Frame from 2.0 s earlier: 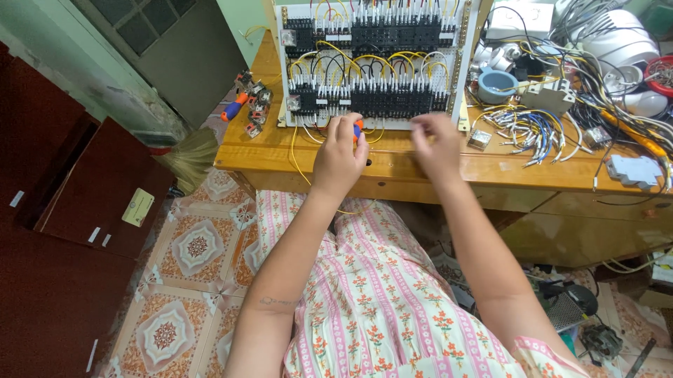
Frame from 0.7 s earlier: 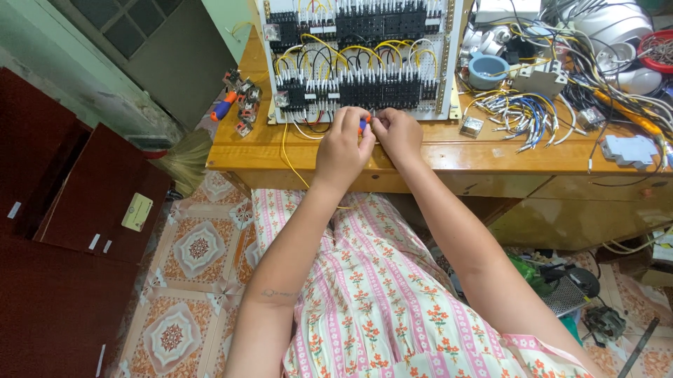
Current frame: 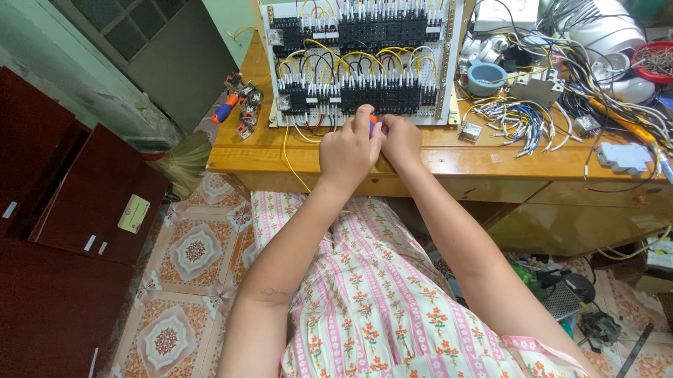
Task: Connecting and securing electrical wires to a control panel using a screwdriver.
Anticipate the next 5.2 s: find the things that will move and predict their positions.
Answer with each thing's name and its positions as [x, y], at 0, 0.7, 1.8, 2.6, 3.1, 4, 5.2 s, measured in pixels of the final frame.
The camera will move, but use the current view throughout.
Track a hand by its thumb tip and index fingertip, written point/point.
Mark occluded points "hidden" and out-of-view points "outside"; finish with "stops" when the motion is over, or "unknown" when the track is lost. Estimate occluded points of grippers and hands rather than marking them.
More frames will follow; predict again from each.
orange and blue screwdriver: [372, 124] [368, 130] [335, 127] [317, 146] [318, 219] [316, 192] [348, 131]
short yellow jumper wire: hidden hidden [352, 145] [351, 142] [500, 89] hidden hidden
left hand: [377, 127]/[369, 109] [376, 133]/[368, 117] [342, 128]/[332, 119] [321, 147]/[316, 127] [309, 217]/[319, 216] [302, 191]/[307, 186] [355, 135]/[349, 124]
right hand: [373, 127]/[377, 126] [366, 144]/[374, 143] [355, 149]/[361, 145] [357, 147]/[361, 145] [512, 91]/[510, 93] [428, 116]/[429, 110] [366, 131]/[370, 132]

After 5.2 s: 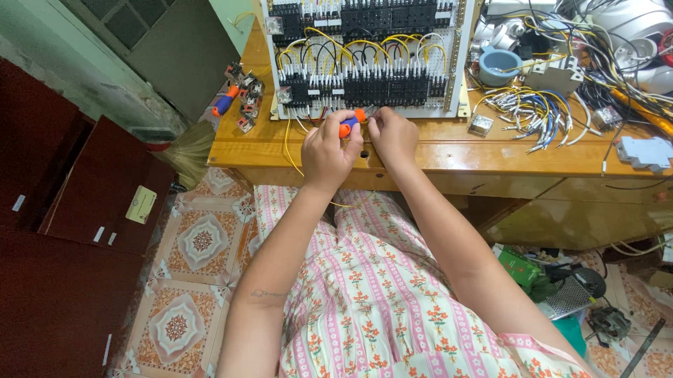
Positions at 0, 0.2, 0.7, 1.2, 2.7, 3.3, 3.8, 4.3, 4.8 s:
orange and blue screwdriver: [350, 123] [348, 124] [354, 121] [360, 117] [338, 116] [368, 179] [401, 287] [371, 242] [366, 204]
left hand: [358, 127]/[351, 116] [353, 129]/[348, 118] [383, 117]/[374, 102] [367, 120]/[359, 95] [348, 115]/[333, 101] [370, 181]/[385, 185] [406, 309]/[406, 366] [374, 259]/[373, 248] [371, 212]/[366, 195]
right hand: [370, 121]/[375, 121] [370, 121]/[374, 121] [366, 128]/[370, 131] [360, 128]/[365, 132] [355, 131]/[359, 133] [477, 104]/[474, 99] [548, 91]/[555, 84] outside outside/[595, 374]

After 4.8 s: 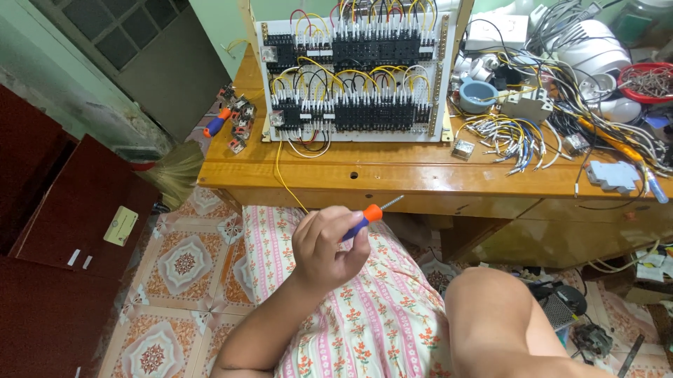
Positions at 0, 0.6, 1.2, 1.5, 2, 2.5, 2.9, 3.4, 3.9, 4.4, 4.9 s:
orange and blue screwdriver: [359, 223] [366, 189] [390, 145] [400, 131] [418, 125] [437, 120] [432, 126] [438, 136] [438, 137] [440, 136] [435, 141]
left hand: [363, 230]/[360, 214] [371, 197]/[367, 181] [396, 152]/[393, 140] [404, 139]/[402, 128] [423, 139]/[425, 130] [449, 129]/[465, 112] [446, 140]/[460, 119] [451, 151]/[463, 133] [449, 149]/[462, 129] [452, 150]/[463, 131] [439, 142]/[460, 129]
right hand: outside [602, 313]/[551, 303] [418, 141]/[438, 118] [418, 129]/[425, 118] [423, 124]/[426, 117] [422, 124]/[422, 120] [424, 122]/[425, 118] [425, 122]/[427, 117] [427, 123]/[430, 117] [425, 125]/[427, 114] [423, 120]/[424, 118]

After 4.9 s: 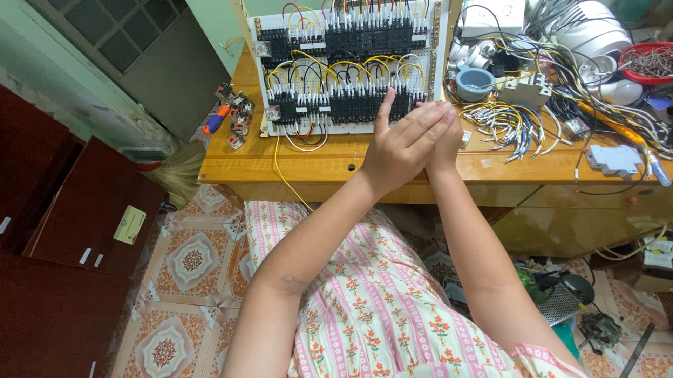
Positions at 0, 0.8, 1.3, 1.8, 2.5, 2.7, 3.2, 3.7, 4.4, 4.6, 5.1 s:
orange and blue screwdriver: [433, 129] [427, 136] [404, 114] [431, 129] [426, 120] [427, 126] [430, 130] [429, 125] [423, 128] [412, 122] [412, 136]
left hand: [436, 130]/[456, 115] [432, 136]/[442, 119] [413, 123]/[411, 95] [437, 131]/[445, 109] [429, 133]/[453, 109] [431, 134]/[444, 128] [430, 138]/[445, 131] [430, 133]/[450, 123] [432, 137]/[444, 120] [428, 134]/[436, 111] [420, 140]/[422, 118]

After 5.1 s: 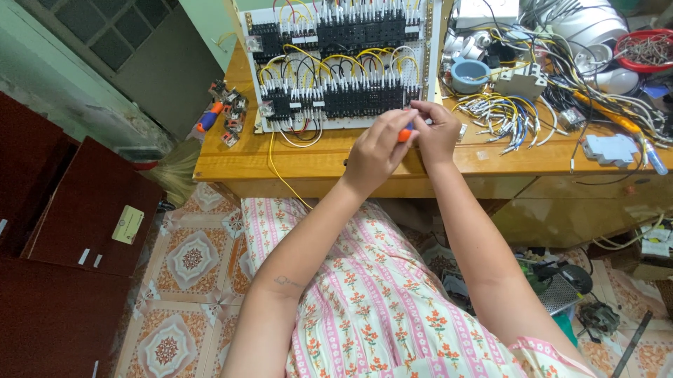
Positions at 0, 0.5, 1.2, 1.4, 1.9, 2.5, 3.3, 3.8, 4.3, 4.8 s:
orange and blue screwdriver: [407, 130] [399, 135] [402, 121] [410, 118] hidden hidden [414, 117] [418, 133] [383, 129] [389, 126]
left hand: [415, 135]/[416, 112] [406, 145]/[405, 127] [412, 126]/[407, 107] [418, 120]/[421, 98] [410, 128]/[424, 103] [417, 137]/[437, 119] [420, 134]/[432, 115] [419, 137]/[428, 117] [387, 140]/[384, 120] [392, 137]/[391, 117]
right hand: [412, 110]/[411, 105] [406, 109]/[409, 104] [406, 110]/[408, 104] [407, 109]/[410, 107] [406, 108]/[411, 112] [404, 111]/[403, 104] [416, 107]/[407, 106] [405, 110]/[405, 104] [394, 116]/[404, 104] [397, 114]/[400, 108]

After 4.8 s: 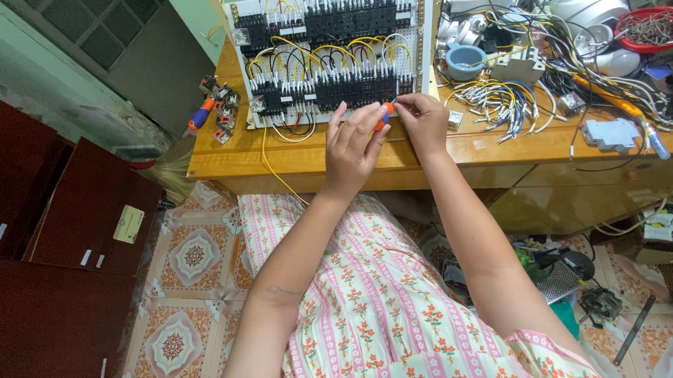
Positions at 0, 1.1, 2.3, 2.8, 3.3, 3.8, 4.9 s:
orange and blue screwdriver: [384, 117] [404, 115] [399, 120] [409, 120] [416, 115] [402, 117] [420, 107]
left hand: [388, 128]/[386, 108] [403, 127]/[423, 110] [410, 145]/[413, 114] [369, 125]/[365, 90] [366, 126]/[365, 95] [361, 127]/[365, 97] [360, 126]/[365, 99]

